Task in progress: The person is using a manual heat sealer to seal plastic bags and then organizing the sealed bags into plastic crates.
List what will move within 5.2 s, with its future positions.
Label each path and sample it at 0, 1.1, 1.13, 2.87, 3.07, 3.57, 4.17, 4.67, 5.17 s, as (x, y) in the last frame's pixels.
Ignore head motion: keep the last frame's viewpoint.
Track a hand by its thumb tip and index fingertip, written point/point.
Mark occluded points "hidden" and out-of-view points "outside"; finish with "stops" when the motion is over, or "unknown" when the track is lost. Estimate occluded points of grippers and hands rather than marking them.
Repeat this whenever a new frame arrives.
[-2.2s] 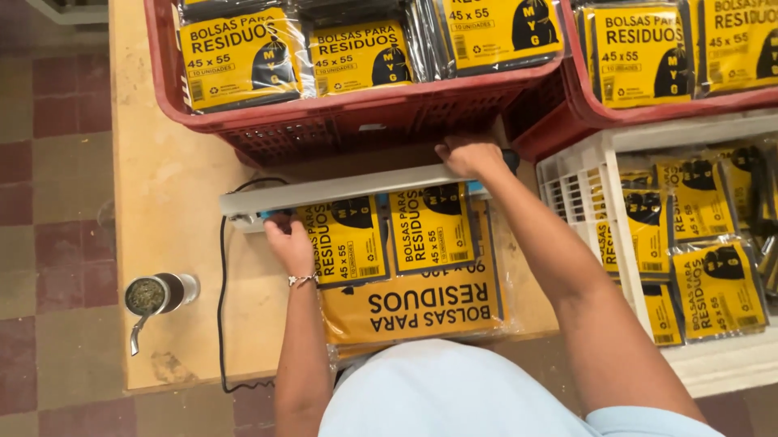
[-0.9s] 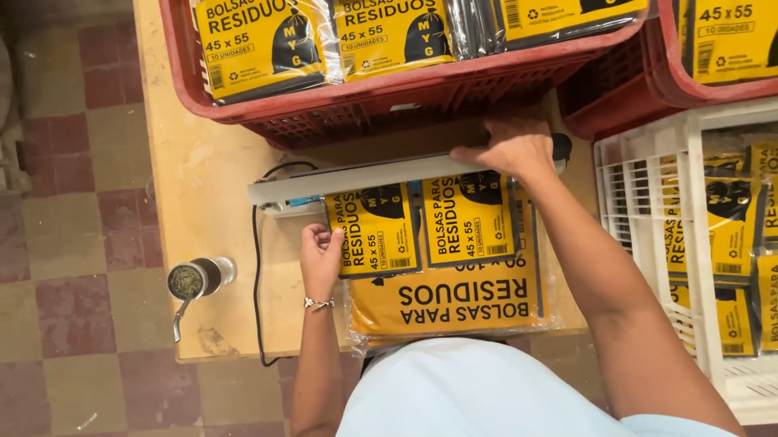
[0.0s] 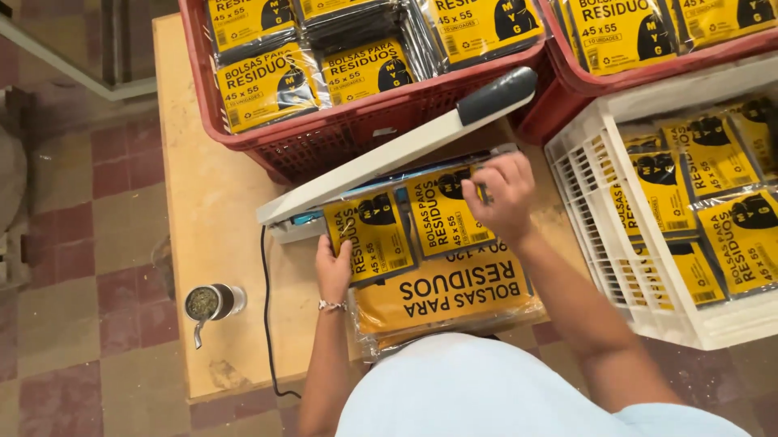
yellow trash bag packet: (371, 237) (470, 246) (478, 246) hidden hidden hidden hidden hidden hidden
yellow trash bag packet: (447, 212) (481, 247) (487, 247) hidden hidden hidden hidden hidden hidden
stack of yellow trash bag packets: (484, 24) (484, 24) (484, 24) (484, 24) (484, 24) (469, 19) (476, 17) outside (325, 315)
left hand: (354, 242)/(340, 232) (450, 258)/(439, 229) (459, 257)/(439, 229) (436, 244)/(444, 247) (476, 180)/(479, 191) (465, 6)/(418, 43) outside/(460, 8) (438, 18)/(414, 13) (332, 337)/(328, 336)
right hand: (464, 179)/(475, 184) (523, 251)/(519, 239) (522, 255)/(525, 241) outside outside (483, 40)/(493, 4) (487, 38)/(499, 5) (493, 26)/outside (350, 305)/(308, 250)

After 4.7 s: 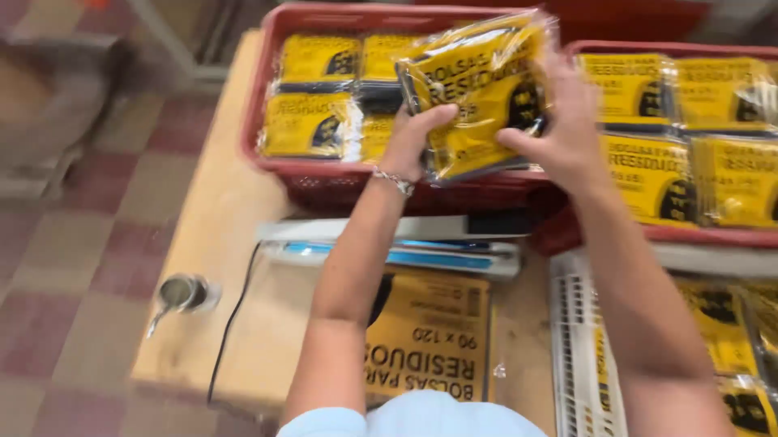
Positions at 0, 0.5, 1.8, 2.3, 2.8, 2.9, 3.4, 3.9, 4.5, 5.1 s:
heat sealer arm with black handle: (401, 228) (401, 228) (401, 228) (401, 228) (401, 228) (401, 228) (401, 228) (401, 228) (401, 228) (383, 237)
stack of yellow trash bag packets: (478, 97) (265, 343) (257, 327) stops
yellow trash bag packet: hidden hidden (262, 306) (338, 307) (348, 288) (349, 286) (349, 287) (349, 286) (343, 281) (340, 284)
yellow trash bag packet: hidden hidden (263, 302) (401, 312) (428, 293) (426, 293) (428, 291) (430, 290) (420, 288) (427, 289)
left hand: (457, 117)/(443, 103) (264, 366)/(265, 362) (233, 317)/(219, 317) (314, 312)/(301, 297) (309, 267)/(313, 270) (310, 263)/(315, 267) (310, 261)/(315, 262) (309, 260)/(313, 263) (391, 294)/(380, 261) (432, 332)/(430, 282)
right hand: (498, 142)/(536, 73) (292, 343)/(276, 275) (292, 309)/(295, 298) (430, 306)/(435, 286) (463, 280)/(475, 263) (442, 285)/(455, 263) (397, 301)/(418, 261) (401, 297)/(425, 259) (405, 272)/(401, 255) (432, 227)/(450, 232)

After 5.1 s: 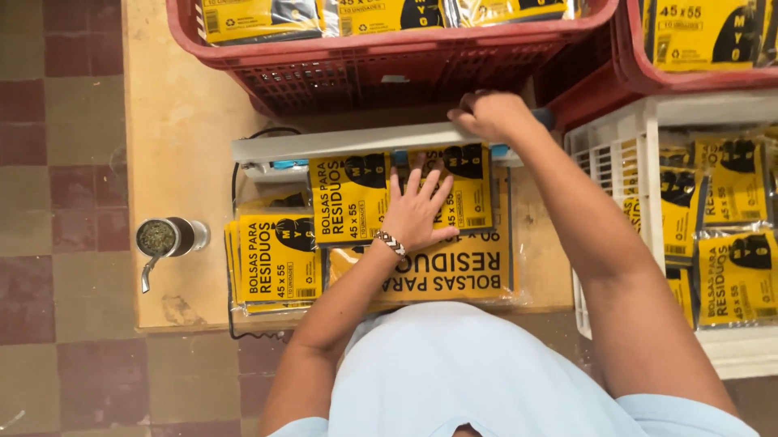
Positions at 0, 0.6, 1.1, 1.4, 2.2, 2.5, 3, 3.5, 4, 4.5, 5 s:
heat sealer arm with black handle: (395, 136) (392, 141) (403, 139) (407, 137) (396, 133) (399, 129) (400, 124) (404, 124) (411, 123) stops
mate cup with metal straw: (169, 237) (169, 237) (169, 237) (169, 237) (85, 313) outside outside outside outside (107, 285) (160, 201)
yellow trash bag packet: (452, 188) (450, 188) (450, 188) (450, 188) (450, 188) (450, 188) (450, 188) (450, 188) (443, 186) (454, 189) (377, 204)
left hand: (460, 232)/(450, 180) (434, 223)/(421, 190) (271, 258)/(259, 264) (195, 254)/(127, 247) (124, 333)/(46, 300) outside outside outside outside/(10, 416) (144, 303)/(100, 260) (193, 208)/(141, 193)
right hand: (451, 115)/(469, 119) (438, 123)/(458, 109) (438, 126)/(460, 107) (440, 125)/(465, 106) (444, 119)/(462, 111) (448, 114)/(465, 112) (448, 111)/(472, 103) unknown

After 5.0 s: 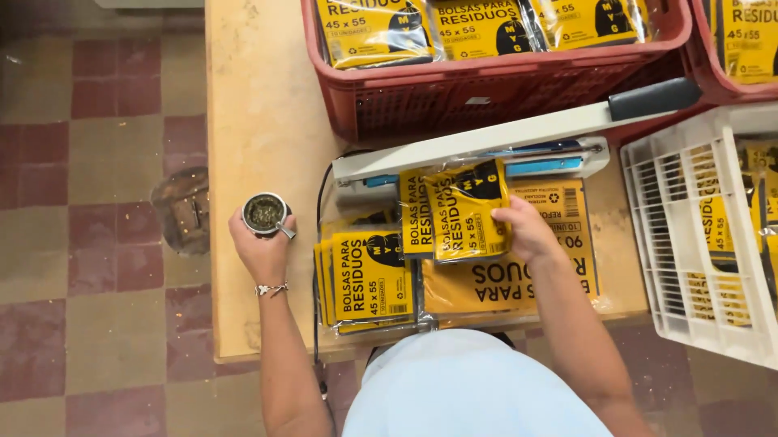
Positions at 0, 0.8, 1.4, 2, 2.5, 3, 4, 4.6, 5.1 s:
yellow trash bag packet: (428, 212) (439, 216) (564, 257) outside hidden hidden hidden hidden hidden
yellow trash bag packet: (469, 210) (440, 211) (547, 253) outside hidden hidden hidden hidden hidden
yellow trash bag packet: hidden hidden hidden hidden hidden hidden (384, 286) (443, 224) (435, 212)
yellow trash bag packet: hidden hidden hidden hidden (375, 267) (375, 274) (390, 272) (527, 211) (536, 200)
left hand: (296, 220)/(247, 207) (425, 228)/(391, 209) (532, 261)/(524, 247) (581, 261)/(578, 258) (375, 270)/(346, 271) (367, 268)/(341, 267) (368, 294)/(347, 286) (410, 206)/(412, 210) (400, 191)/(394, 189)
right hand: (488, 217)/(487, 200) (461, 220)/(472, 209) (592, 276)/(604, 267) outside (621, 236)/(604, 210) (409, 300)/(400, 264) (436, 268)/(431, 245) (565, 174)/(563, 163) (529, 203)/(538, 170)

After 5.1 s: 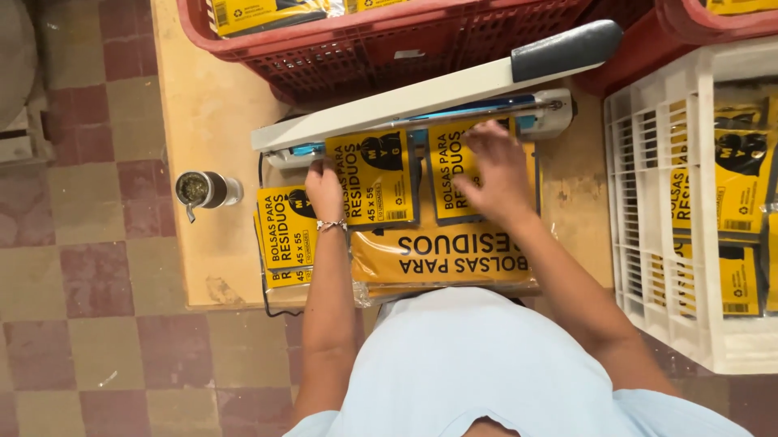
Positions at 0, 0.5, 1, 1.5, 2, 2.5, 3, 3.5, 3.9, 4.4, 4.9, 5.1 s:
heat sealer arm with black handle: (438, 92) (438, 92) (438, 92) (407, 113) (404, 120) (408, 112) (406, 113) (406, 114) (398, 119) (420, 98) stops
yellow trash bag packet: (372, 180) (370, 176) (369, 173) (373, 178) (374, 183) (372, 178) (372, 178) (371, 178) (371, 176) (385, 189) (436, 182) (520, 218)
yellow trash bag packet: (472, 169) (472, 163) (472, 166) (472, 166) (472, 166) (472, 166) (472, 166) (472, 166) (472, 166) (474, 169) (439, 187) (514, 216)
left hand: (328, 159)/(329, 155) (324, 155)/(323, 153) (321, 152)/(328, 153) (331, 162)/(329, 160) (338, 162)/(332, 169) (346, 169)/(329, 169) (348, 171)/(330, 169) (343, 168)/(329, 168) (349, 165)/(328, 161) (361, 190)/(354, 173) (431, 182)/(402, 170) (479, 217)/(459, 228)
right hand: (457, 173)/(465, 136) (427, 195)/(438, 147) (443, 131)/(450, 112) (490, 87)/(509, 85) (461, 89)/(497, 76) (457, 91)/(498, 75) (459, 93)/(499, 75) (459, 93)/(498, 79) (465, 96)/(495, 75) (501, 151)/(515, 153) (466, 206)/(481, 198) (581, 251)/(600, 221)

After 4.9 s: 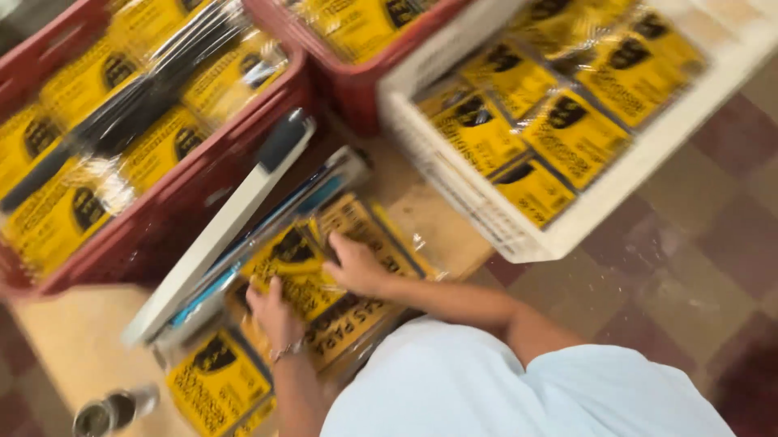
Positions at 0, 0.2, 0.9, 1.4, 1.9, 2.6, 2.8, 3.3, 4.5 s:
yellow trash bag packet: (292, 269) (352, 252) (527, 189) (535, 183) stops
yellow trash bag packet: (306, 269) (357, 253) (529, 192) (538, 184) stops
yellow trash bag packet: hidden hidden hidden hidden hidden (197, 391) (237, 379) (304, 315) (255, 298)
yellow trash bag packet: hidden hidden hidden hidden (221, 373) (197, 377) (240, 371) (308, 311) (305, 244)
left hand: (284, 272)/(262, 278) (326, 273)/(315, 291) (320, 303)/(315, 288) (270, 362)/(261, 355) (210, 384)/(191, 409) (188, 429)/(161, 436) (221, 395)/(208, 381) (236, 328)/(248, 312) (201, 302)/(205, 304)
right hand: (323, 271)/(331, 257) (396, 247)/(391, 219) (517, 147)/(527, 161) (500, 148)/(520, 128) (337, 185)/(336, 182) (217, 367)/(207, 359) (251, 368)/(264, 353) (321, 257)/(322, 266) (288, 287)/(275, 249)

